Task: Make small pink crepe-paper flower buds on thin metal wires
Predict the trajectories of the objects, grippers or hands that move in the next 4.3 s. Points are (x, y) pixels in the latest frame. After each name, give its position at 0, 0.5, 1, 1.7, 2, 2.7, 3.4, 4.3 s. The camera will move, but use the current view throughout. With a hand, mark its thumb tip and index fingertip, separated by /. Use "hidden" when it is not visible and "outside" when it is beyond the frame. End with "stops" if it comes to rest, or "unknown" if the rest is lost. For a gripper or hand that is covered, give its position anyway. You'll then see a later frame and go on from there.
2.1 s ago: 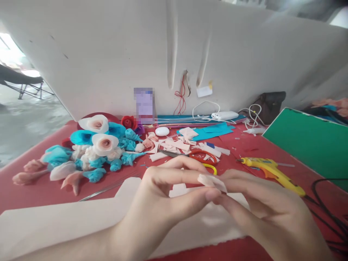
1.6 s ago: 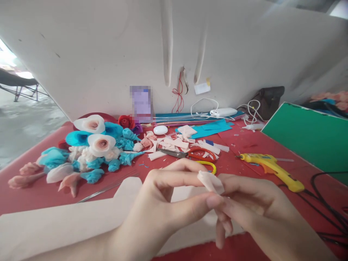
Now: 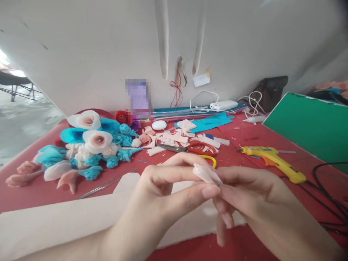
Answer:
pink crepe-paper bud on thin wire: (209, 175) (207, 176) (206, 176) (203, 174) (202, 173) (208, 191) (201, 179) (203, 179)
left hand: (216, 187)/(233, 200) (212, 190)/(222, 197) (213, 192)/(222, 203) (215, 186)/(219, 203) (215, 183)/(221, 196) (203, 181)/(216, 187) (207, 183)/(212, 180) (206, 180)/(210, 184)
right hand: (209, 187)/(202, 188) (210, 189)/(214, 202) (206, 188)/(205, 188) (213, 188)/(210, 199) (212, 188)/(209, 197) (206, 185)/(199, 182) (214, 181)/(210, 193) (210, 191)/(208, 187)

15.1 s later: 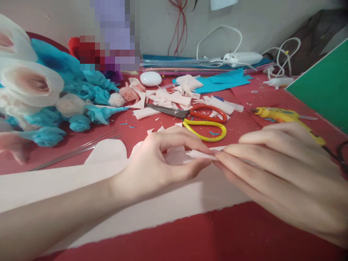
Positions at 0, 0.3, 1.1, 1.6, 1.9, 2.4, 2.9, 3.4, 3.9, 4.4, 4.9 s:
pink crepe-paper bud on thin wire: (202, 155) (201, 162) (201, 160) (200, 162) (199, 162) (200, 159) (200, 163) (203, 160) (210, 140) (225, 118) (213, 129)
left hand: (210, 159)/(214, 158) (210, 166)/(214, 163) (209, 169)/(211, 148) (207, 165)/(209, 146) (207, 165)/(205, 144) (205, 164)/(207, 141) (206, 169)/(213, 139) (200, 165)/(208, 136) (200, 153)/(201, 131) (202, 153)/(201, 143) (200, 152)/(207, 147)
right hand: (234, 160)/(220, 162) (228, 162)/(221, 164) (227, 160)/(217, 163) (219, 159)/(218, 171) (218, 158)/(217, 170) (216, 165)/(212, 172) (216, 166)/(215, 176) (217, 161)/(215, 169) (220, 147)/(220, 152) (224, 129)/(226, 140) (213, 138)/(215, 145)

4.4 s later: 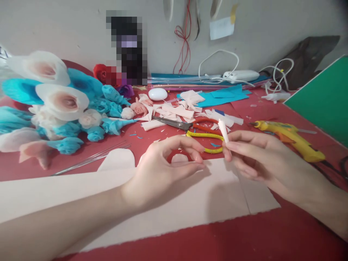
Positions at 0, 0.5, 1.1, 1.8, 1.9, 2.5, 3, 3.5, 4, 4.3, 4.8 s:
pink crepe-paper bud on thin wire: (224, 133) (214, 142) (214, 141) (214, 141) (214, 141) (214, 140) (214, 141) (214, 141) (213, 141) (212, 141) (217, 141)
left hand: (204, 164)/(203, 155) (202, 163)/(209, 158) (207, 167)/(206, 167) (210, 169)/(197, 173) (209, 168)/(201, 174) (204, 163)/(205, 163) (209, 164)/(205, 168) (204, 157)/(210, 162) (202, 154)/(201, 160) (177, 119)/(175, 141) (172, 127)/(164, 140)
right hand: (224, 143)/(225, 153) (214, 150)/(216, 157) (214, 152)/(218, 157) (215, 151)/(217, 157) (214, 151)/(217, 157) (215, 151)/(218, 157) (216, 152)/(219, 160) (215, 151)/(218, 157) (215, 151)/(216, 156) (215, 152)/(216, 155) (222, 157)/(221, 160)

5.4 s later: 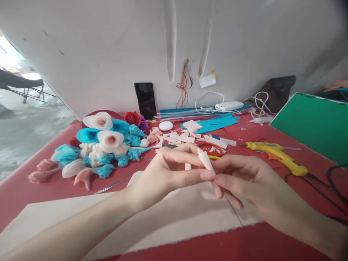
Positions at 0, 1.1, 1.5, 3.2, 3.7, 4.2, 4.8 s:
pink crepe-paper bud on thin wire: (206, 161) (208, 169) (205, 180) (208, 147) (197, 161) stops
left hand: (213, 175)/(219, 178) (210, 175)/(215, 167) (213, 181)/(214, 177) (185, 167)/(184, 173) (191, 177)/(188, 185) (188, 176)/(184, 184) (185, 175)/(188, 181)
right hand: (209, 176)/(205, 182) (213, 168)/(211, 173) (226, 175)/(221, 179) (213, 154)/(214, 160) (200, 165)/(199, 173) (201, 166)/(202, 174) (200, 167)/(199, 175)

